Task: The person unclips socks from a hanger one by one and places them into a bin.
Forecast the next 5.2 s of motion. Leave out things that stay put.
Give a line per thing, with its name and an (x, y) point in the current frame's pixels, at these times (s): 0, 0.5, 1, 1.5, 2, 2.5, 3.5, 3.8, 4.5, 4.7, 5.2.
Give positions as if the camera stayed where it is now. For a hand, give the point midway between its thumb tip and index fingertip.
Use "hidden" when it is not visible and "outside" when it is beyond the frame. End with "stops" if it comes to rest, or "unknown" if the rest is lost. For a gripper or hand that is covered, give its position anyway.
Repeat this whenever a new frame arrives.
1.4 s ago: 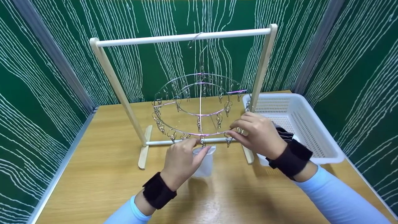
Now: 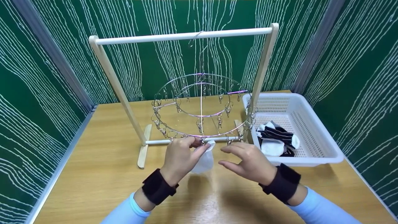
white sock: (205, 160) (205, 160) (204, 161) (206, 162) (207, 164) (213, 167) (245, 147) (260, 136) (276, 113) (275, 111) (267, 119)
right hand: (228, 154) (218, 158) (212, 161) (215, 162) (218, 166) (223, 170) (258, 151) (273, 139) (284, 109) (284, 109) (283, 119)

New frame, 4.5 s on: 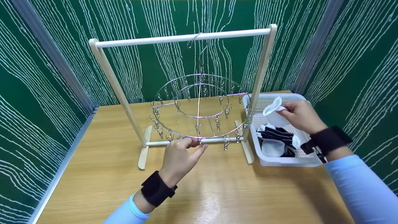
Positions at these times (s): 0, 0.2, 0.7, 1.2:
white sock: (275, 113) (274, 111) (267, 119) hidden
right hand: (284, 110) (283, 110) (283, 120) unknown

